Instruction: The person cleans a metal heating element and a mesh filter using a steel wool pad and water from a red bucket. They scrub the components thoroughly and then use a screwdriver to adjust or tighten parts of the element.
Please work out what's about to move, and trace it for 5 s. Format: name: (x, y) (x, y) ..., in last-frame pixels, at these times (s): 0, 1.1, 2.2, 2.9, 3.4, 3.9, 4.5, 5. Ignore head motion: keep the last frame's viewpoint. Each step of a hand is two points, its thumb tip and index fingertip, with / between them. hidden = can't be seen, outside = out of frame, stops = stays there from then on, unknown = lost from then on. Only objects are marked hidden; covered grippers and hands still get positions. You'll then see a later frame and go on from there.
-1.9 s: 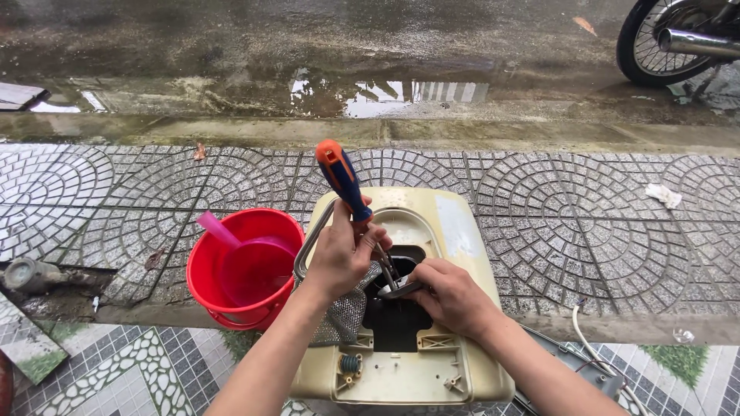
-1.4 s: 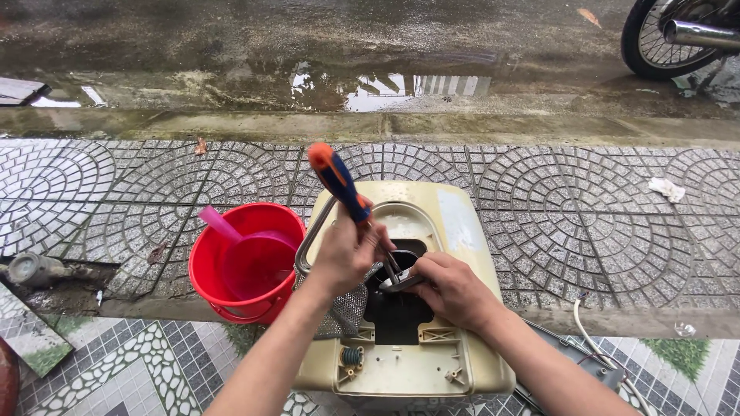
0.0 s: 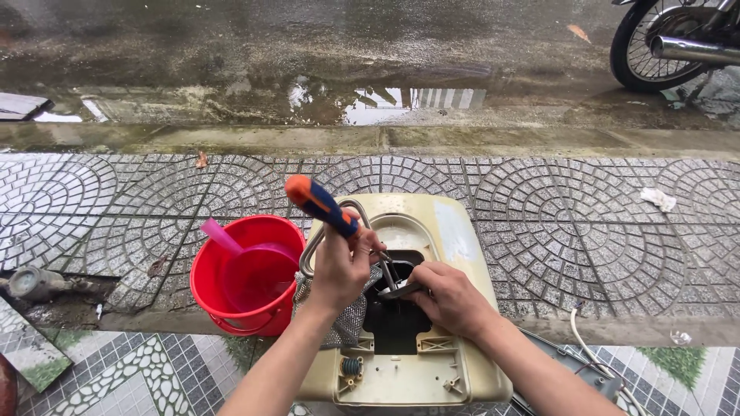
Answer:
orange and blue screwdriver: (345, 224) (338, 247) (324, 275) (331, 258) (322, 247) (299, 217) (304, 230) (337, 217)
metal heating element: (361, 237) (365, 233) (381, 230) (383, 230) (401, 251) (398, 268) (414, 270) (411, 272)
silver mesh scouring cloth: (345, 314) (338, 322) (351, 327) (351, 304) (350, 302) (346, 301) (347, 303) (328, 280)
left hand: (372, 228)/(359, 215) (374, 254)/(359, 244) (363, 262)/(345, 271) (379, 246)/(367, 248) (371, 228)/(373, 227) (332, 217)/(332, 223) (367, 237)/(357, 240) (384, 232)/(377, 232)
right hand: (409, 294)/(413, 286) (407, 295)/(413, 286) (399, 290)/(415, 286) (405, 294)/(413, 281) (410, 295)/(405, 286) (415, 254)/(426, 248) (407, 286)/(422, 244) (405, 297)/(404, 261)

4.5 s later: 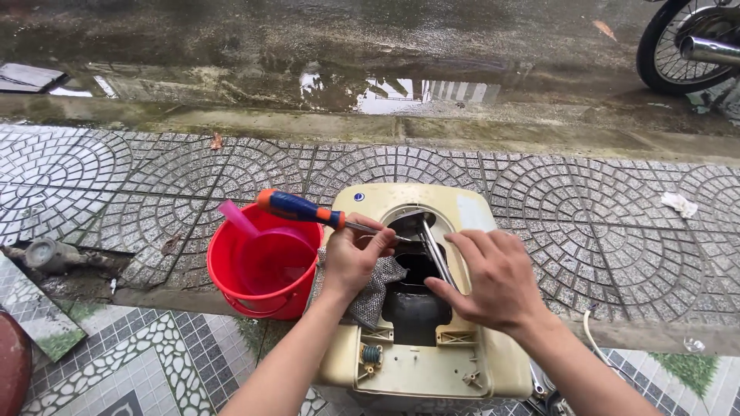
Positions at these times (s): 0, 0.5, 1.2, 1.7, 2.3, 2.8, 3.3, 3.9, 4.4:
orange and blue screwdriver: (328, 217) (361, 206) (382, 208) (368, 203) (369, 186) (372, 189) (371, 185) (375, 190) (361, 191)
silver mesh scouring cloth: (369, 292) (349, 269) (355, 265) (354, 265) (360, 262) (361, 264) (360, 264) (360, 263) (364, 269)
left hand: (392, 228)/(381, 230) (408, 223)/(401, 223) (418, 233)/(408, 230) (412, 227)/(403, 225) (412, 221)/(403, 219) (416, 227)/(407, 224) (415, 220)/(406, 219) (416, 225)/(406, 222) (417, 226)/(406, 223)
right hand: (432, 279)/(448, 238) (427, 290)/(429, 254) stops

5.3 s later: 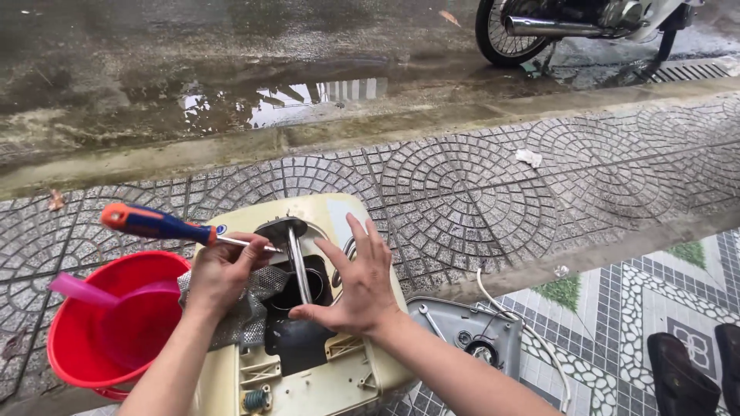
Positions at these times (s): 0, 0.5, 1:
orange and blue screwdriver: (197, 233) (223, 236) (286, 224)
metal heating element: (308, 275) (308, 282) (328, 279)
silver mesh scouring cloth: (240, 303) (233, 302) (222, 306)
left hand: (267, 240)/(270, 243) (279, 244)/(283, 244) (303, 279)/(317, 282)
right hand: (289, 315)/(318, 240) (305, 324)/(315, 264) (327, 301)/(329, 237)

